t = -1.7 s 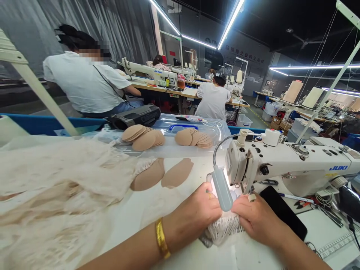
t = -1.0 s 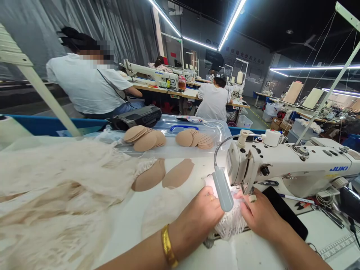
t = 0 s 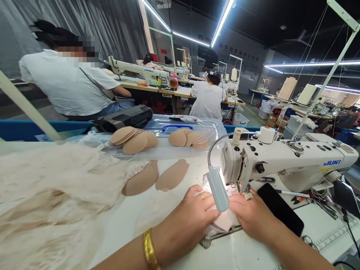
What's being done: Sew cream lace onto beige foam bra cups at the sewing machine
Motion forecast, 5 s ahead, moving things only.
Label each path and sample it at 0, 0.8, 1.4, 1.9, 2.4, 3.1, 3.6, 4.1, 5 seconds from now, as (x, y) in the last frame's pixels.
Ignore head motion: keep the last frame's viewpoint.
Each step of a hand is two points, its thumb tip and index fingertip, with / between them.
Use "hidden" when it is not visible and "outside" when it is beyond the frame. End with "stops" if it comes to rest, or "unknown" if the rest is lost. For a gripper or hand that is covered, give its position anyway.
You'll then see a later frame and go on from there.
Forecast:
lace-covered beige bra cup: (223, 214) (223, 211) (224, 209) (224, 206) (214, 197) (213, 183) stops
cream lace piece: (156, 210) (156, 210) (156, 210) (156, 210) (156, 210) (156, 210) outside hidden outside
left hand: (204, 218)/(221, 217) (207, 209)/(219, 216) (210, 208)/(227, 210) (206, 210)/(220, 215) (211, 214)/(216, 225) (186, 260)/(203, 245) outside outside (181, 268)/outside
right hand: (240, 207)/(228, 212) (243, 207)/(228, 202) (244, 198)/(235, 203) (244, 204)/(235, 208) (240, 213)/(237, 221) (240, 210)/(235, 219) (206, 254)/(188, 261) outside (213, 228)/(214, 242)

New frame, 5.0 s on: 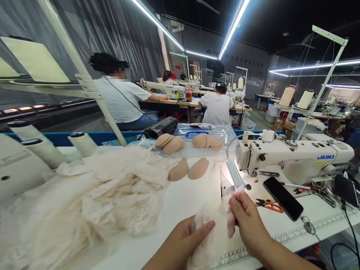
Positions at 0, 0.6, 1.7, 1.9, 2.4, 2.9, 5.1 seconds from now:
cream lace piece: (214, 229) (223, 222) (209, 198) (215, 193) (217, 180) (216, 177) (204, 220)
beige foam bra cup: (199, 168) hidden (207, 191) (218, 200) (229, 200) (230, 198) (214, 220)
right hand: (230, 195)/(231, 208) (229, 188)/(230, 197) (232, 199)/(223, 204) (230, 202)/(232, 209) (241, 197)/(235, 200) (242, 198)/(235, 199) (219, 231)/(220, 214)

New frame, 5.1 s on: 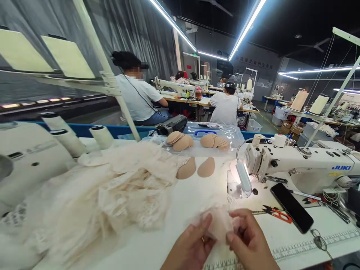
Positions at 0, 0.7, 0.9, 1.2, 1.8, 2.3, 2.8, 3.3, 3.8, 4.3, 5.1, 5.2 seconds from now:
cream lace piece: (214, 224) (220, 229) (220, 226) (222, 224) (226, 221) (246, 227) (246, 227) (248, 224) (246, 222) (242, 214) (241, 206) (240, 206)
beige foam bra cup: (220, 224) (228, 229) (229, 227) (231, 224) (236, 222) (242, 217) (241, 212) (243, 210) (242, 207) (242, 204) (241, 200) (241, 200)
left hand: (210, 216)/(220, 214) (220, 210)/(220, 209) (220, 211)/(223, 210) (222, 210)/(227, 208) (230, 210)/(235, 206) (233, 241)/(232, 238) (227, 230)/(235, 228) (229, 224)/(240, 225) (233, 217)/(238, 221) unknown
right hand: (226, 236)/(227, 218) (233, 236)/(241, 204) (234, 232)/(243, 202) (239, 227)/(244, 202) (237, 228)/(248, 200) (247, 212)/(243, 212) (252, 200)/(249, 208) (254, 197)/(244, 200) (254, 198)/(246, 201) (257, 199)/(254, 207) (259, 192)/(252, 194) (253, 198)/(248, 197)

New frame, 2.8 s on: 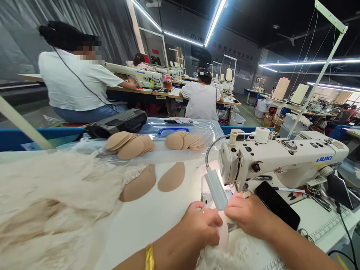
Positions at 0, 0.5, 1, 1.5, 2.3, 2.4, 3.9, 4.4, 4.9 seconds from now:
cream lace piece: (228, 248) (230, 243) (228, 242) (222, 232) (220, 224) (219, 224) (221, 214) (221, 208) (221, 207)
beige foam bra cup: (222, 229) (225, 225) (223, 223) (223, 219) (221, 215) (220, 215) (221, 212) (221, 208) (221, 207)
left hand: (204, 258)/(213, 253) (206, 250)/(221, 247) (209, 242)/(217, 246) unknown
right hand: (235, 210)/(231, 222) (237, 206)/(226, 212) (237, 206)/(228, 212) (241, 208)/(237, 218) (242, 200)/(234, 204) (235, 210)/(229, 210) (234, 204)/(232, 209) (241, 195)/(235, 194) (242, 194)/(237, 197)

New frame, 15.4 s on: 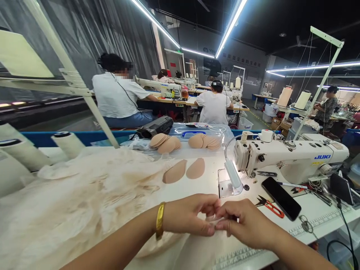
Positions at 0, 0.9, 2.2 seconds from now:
beige foam bra cup: (205, 232) (225, 199) (233, 191)
cream lace piece: (205, 244) (224, 202) (230, 194)
left hand: (213, 232)/(214, 217) (218, 203)/(219, 210) (228, 192)/(231, 197)
right hand: (217, 224)/(217, 227) (238, 200)/(233, 206) (244, 196)/(241, 201)

